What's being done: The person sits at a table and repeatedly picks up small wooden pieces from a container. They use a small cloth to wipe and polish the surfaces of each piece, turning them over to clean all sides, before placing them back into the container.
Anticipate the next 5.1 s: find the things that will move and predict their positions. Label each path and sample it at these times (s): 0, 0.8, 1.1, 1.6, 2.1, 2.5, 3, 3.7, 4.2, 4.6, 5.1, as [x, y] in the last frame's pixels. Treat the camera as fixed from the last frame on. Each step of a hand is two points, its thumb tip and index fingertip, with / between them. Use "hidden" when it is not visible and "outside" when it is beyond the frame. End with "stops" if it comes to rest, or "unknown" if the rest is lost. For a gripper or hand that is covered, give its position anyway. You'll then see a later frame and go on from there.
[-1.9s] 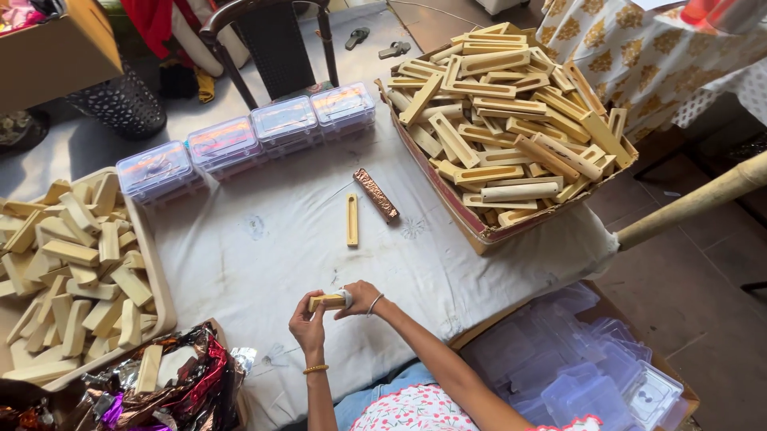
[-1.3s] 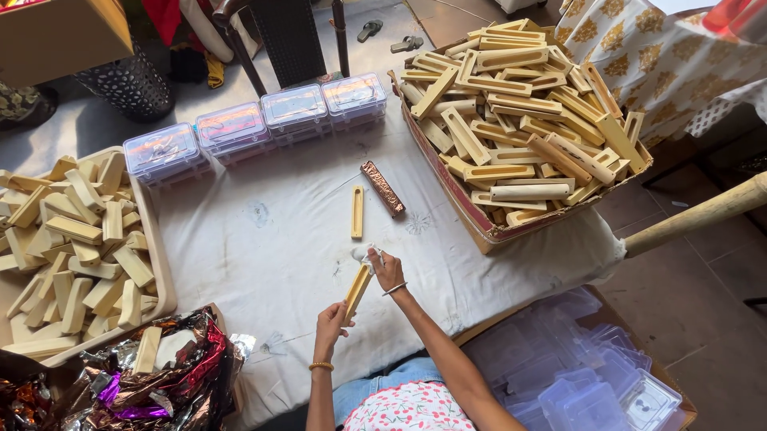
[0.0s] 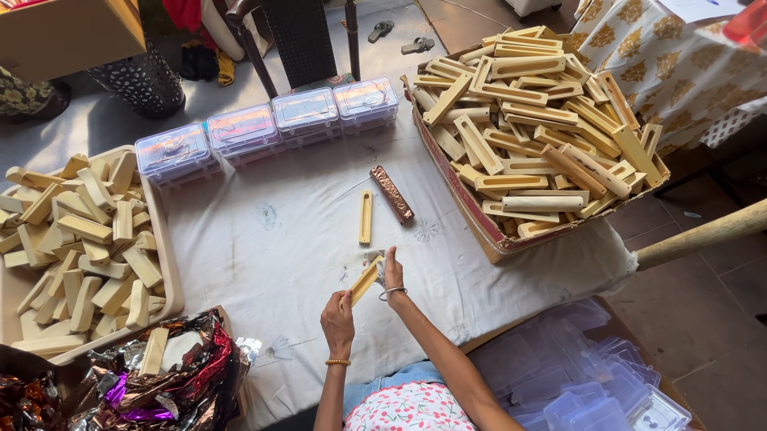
slotted light wooden piece: [363, 281] [367, 282] [376, 303] [368, 305] [351, 291] [348, 293] [353, 291] stops
small white cloth: [380, 271] [362, 283] [389, 265] [387, 261] [357, 272] [351, 280] [350, 279] [345, 279] [352, 279] [331, 312] [358, 272]
left hand: [347, 291]/[350, 296] [361, 300]/[367, 326] [367, 308]/[368, 334] [357, 312]/[362, 332] [340, 300]/[342, 294] [332, 305]/[335, 298] [334, 308]/[337, 299] [323, 305]/[338, 301] [321, 305]/[339, 299] [313, 304]/[333, 306] [332, 303]/[337, 297]
right hand: [388, 247]/[367, 258] [353, 276]/[360, 285] [372, 260]/[377, 270] [372, 256]/[376, 264] [369, 284]/[367, 269] [358, 296]/[350, 286] [354, 288]/[353, 279] [340, 311]/[338, 282] [359, 297]/[342, 285] [339, 316]/[320, 305] [360, 289]/[346, 276]

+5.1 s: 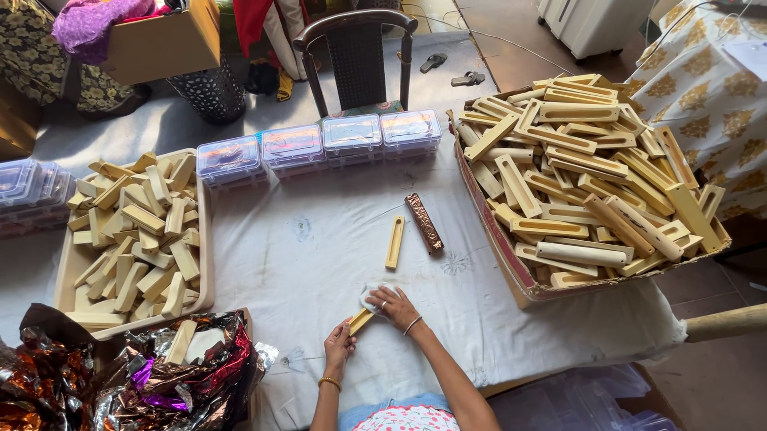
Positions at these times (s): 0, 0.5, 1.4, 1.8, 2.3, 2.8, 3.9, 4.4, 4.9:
slotted light wooden piece: [370, 311] [315, 285] [287, 263] stops
slotted light wooden piece: [395, 242] [395, 242] [402, 245] [377, 283] [364, 289] [374, 292] stops
small white cloth: [378, 295] [393, 284] [405, 304] [407, 289] [355, 304] [362, 309] [387, 292] [388, 297] [380, 294]
left hand: [348, 322]/[353, 317] [309, 307]/[296, 300] [406, 279]/[400, 265] [366, 313]/[379, 298] [354, 314]/[348, 295] [363, 319]/[359, 302] stops
right hand: [377, 312]/[365, 297] [399, 297]/[391, 280] [403, 302]/[399, 287] [408, 287]/[407, 282] [362, 306]/[357, 300] [357, 318]/[361, 304] [383, 295]/[385, 290] [384, 295]/[389, 293] [378, 302]/[379, 296]

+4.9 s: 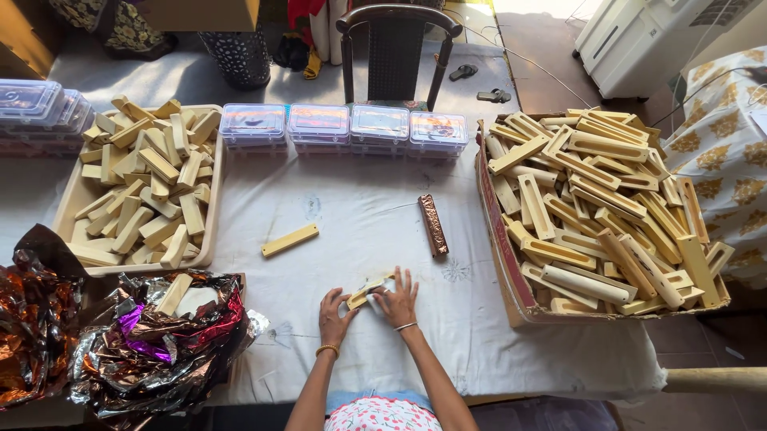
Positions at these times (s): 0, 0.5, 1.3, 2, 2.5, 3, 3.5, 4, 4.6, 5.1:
small white cloth: [375, 289] [385, 286] [367, 292] [372, 285] [385, 277] [360, 290] [349, 298] [365, 287] [380, 279] [369, 285]
right hand: [373, 296]/[374, 290] [382, 292]/[387, 287] [357, 312]/[364, 296] [376, 302]/[362, 286] [376, 294]/[377, 271] [356, 312]/[351, 287] [341, 323]/[337, 295] [365, 292]/[357, 287] [382, 281]/[379, 280] [368, 293]/[361, 287]

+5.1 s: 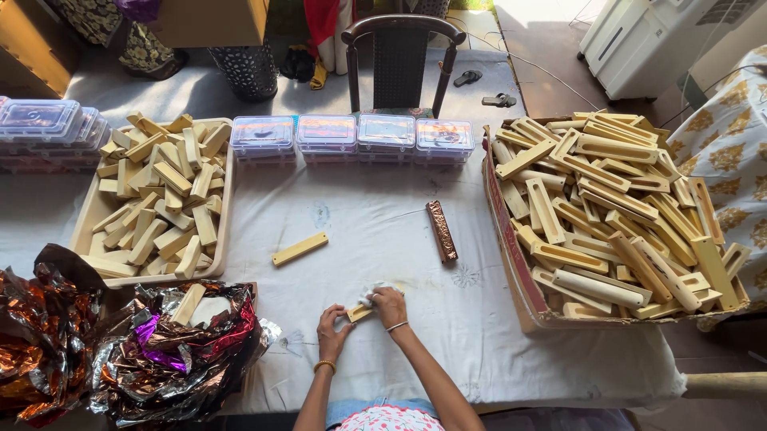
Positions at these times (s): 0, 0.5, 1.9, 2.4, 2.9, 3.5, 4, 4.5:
small white cloth: [375, 293] [394, 290] [392, 294] [389, 299] [388, 298] [356, 301] [384, 291] [368, 304]
right hand: [374, 301]/[368, 296] [388, 310]/[388, 287] [396, 302]/[391, 293] [388, 308]/[384, 300] [391, 305]/[386, 298] [363, 308]/[355, 302] [386, 298]/[378, 292] [367, 311]/[360, 297]

